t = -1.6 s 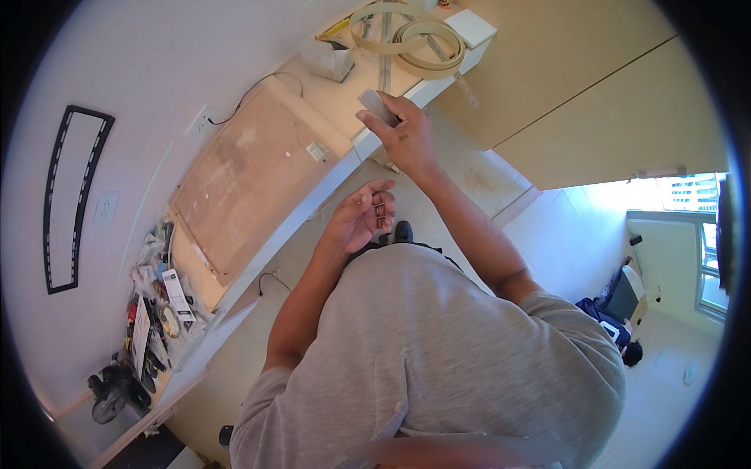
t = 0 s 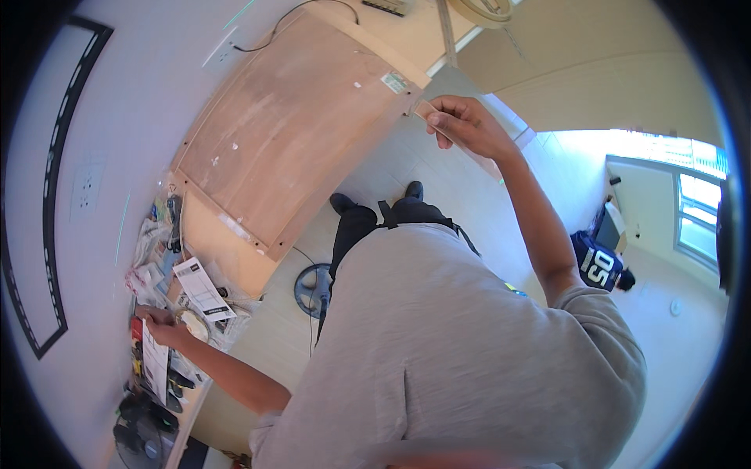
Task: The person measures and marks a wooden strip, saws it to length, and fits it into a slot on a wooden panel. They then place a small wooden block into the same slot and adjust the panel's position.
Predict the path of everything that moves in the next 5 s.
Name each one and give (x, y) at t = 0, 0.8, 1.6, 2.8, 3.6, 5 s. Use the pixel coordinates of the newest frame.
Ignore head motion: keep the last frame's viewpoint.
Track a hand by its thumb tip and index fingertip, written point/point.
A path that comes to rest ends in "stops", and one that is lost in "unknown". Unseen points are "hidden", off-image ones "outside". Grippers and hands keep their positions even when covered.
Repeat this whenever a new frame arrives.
thin wooden strip: (460, 141) (556, 231) (495, 293) (512, 349) (508, 311) (505, 310)
brown sanding block: (153, 314) (516, 171) (506, 194) (544, 296) (519, 286) (516, 286)
left hand: (145, 311)/(151, 304) (522, 160)/(518, 161) (520, 195)/(509, 196) (552, 296)/(541, 295) (525, 287)/(517, 283) (519, 284)/(514, 285)
right hand: (429, 115)/(423, 121) (533, 196)/(536, 187) (508, 242)/(504, 241) (523, 324)/(523, 323) (510, 293)/(513, 291) (509, 293)/(512, 288)

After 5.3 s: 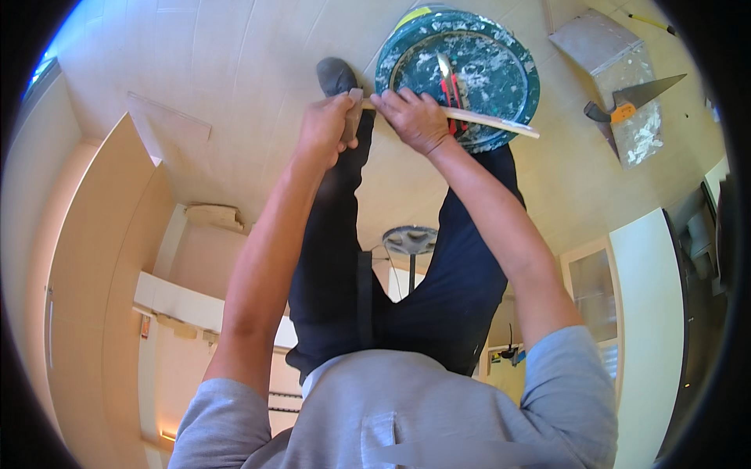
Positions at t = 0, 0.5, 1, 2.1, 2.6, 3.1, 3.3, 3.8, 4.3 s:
thin wooden strip: (453, 114) (453, 113) (452, 113) (452, 113) (452, 112) (453, 112) (452, 112) (453, 112) (412, 121)
brown sanding block: (353, 115) (355, 109) (356, 106) (355, 111) (356, 106) (355, 109) (355, 108) (357, 97) (304, 144)
left hand: (352, 90)/(358, 106) (351, 96)/(359, 104) (354, 86)/(361, 98) (352, 89)/(360, 100) (353, 85)/(359, 99) (350, 89)/(357, 98) (350, 88)/(357, 97) (350, 77)/(357, 88) (292, 132)/(300, 119)
right hand: (390, 113)/(375, 97) (391, 114)/(376, 99) (391, 114)/(375, 98) (390, 110)/(376, 96) (387, 112)/(374, 99) (389, 111)/(374, 97) (388, 112)/(373, 99) (390, 110)/(376, 97) (395, 138)/(393, 108)

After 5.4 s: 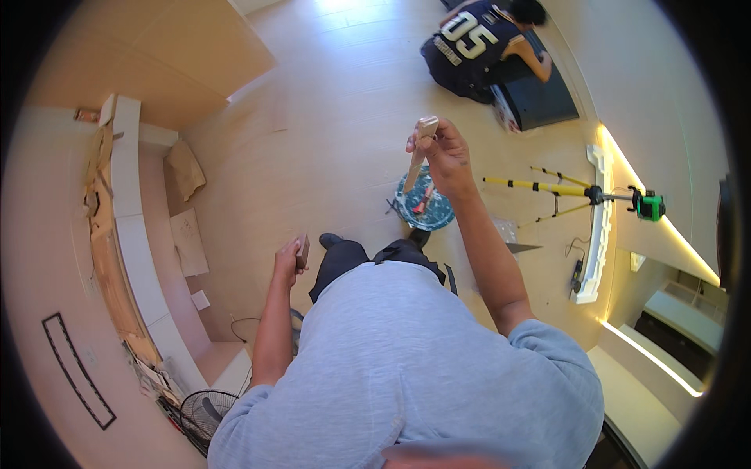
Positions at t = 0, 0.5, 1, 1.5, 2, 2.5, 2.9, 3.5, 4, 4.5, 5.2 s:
thin wooden strip: (418, 158) (236, 151) (182, 122) (125, 163) (116, 217) (119, 226) (123, 232) (110, 238) stops
brown sanding block: (303, 252) (250, 278) (202, 234) (147, 321) (148, 359) (151, 359) (135, 351) stops
left hand: (297, 243)/(301, 239) (243, 269)/(248, 269) (197, 229)/(202, 229) (146, 316)/(150, 332) (150, 354)/(150, 367) (153, 354)/(153, 366) (125, 285)/(121, 292) (120, 237)/(117, 239) (123, 233)/(124, 237) stops
right hand: (419, 143)/(418, 126) (216, 119)/(219, 104) (153, 109)/(149, 100) (102, 178)/(96, 172) (99, 232)/(100, 224) (102, 239)/(101, 228) (106, 244)/(106, 235) (115, 237)/(113, 230) (118, 236)/(115, 231) (117, 237)/(115, 232) (107, 241)/(106, 234)

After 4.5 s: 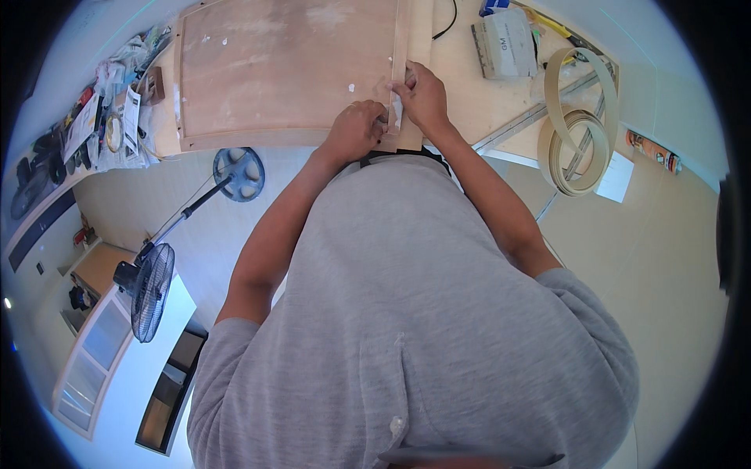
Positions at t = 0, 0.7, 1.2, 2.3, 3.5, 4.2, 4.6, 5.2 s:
thin wooden strip: (399, 61) (411, 57) (420, 56) (423, 58) (416, 64) stops
left hand: (381, 129)/(381, 121) (388, 131)/(386, 123) (374, 128)/(375, 120) (388, 141)/(395, 124) (388, 139)/(393, 120) (386, 139)/(391, 120) (376, 137)/(384, 118) (383, 151)/(387, 134)
right hand: (389, 85)/(405, 65) (402, 7)/(421, 1) (408, 6)/(430, 4) (408, 4)/outside (410, 42)/(422, 39) (409, 38)/(420, 40) (410, 51)/(421, 51) (401, 112)/(416, 114)

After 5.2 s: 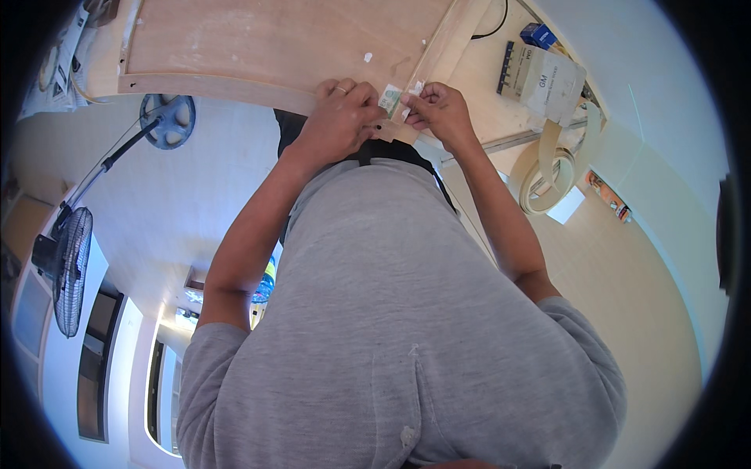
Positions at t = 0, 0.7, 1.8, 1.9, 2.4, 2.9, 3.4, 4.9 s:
right hand: (402, 97)/(414, 102) (396, 126)/(418, 106) (443, 45)/(453, 51) (448, 36)/(459, 42) outside/(471, 2) outside outside (399, 111)/(404, 116)

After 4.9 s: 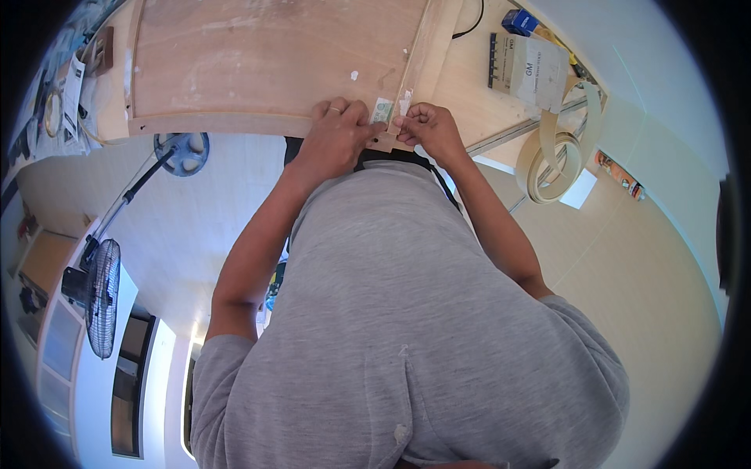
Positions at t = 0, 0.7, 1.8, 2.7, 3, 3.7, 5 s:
left hand: (366, 141)/(380, 129) (364, 140)/(378, 124) (349, 87)/(347, 51) (200, 82)/(174, 65) (119, 100)/(111, 95) (148, 40)/(146, 25) (168, 92)/(159, 78)
right hand: (396, 120)/(402, 124) (394, 116)/(402, 123) (384, 61)/(407, 23) (421, 25)/outside (487, 25)/(500, 14) (540, 70)/(535, 59) (581, 92)/(579, 83)

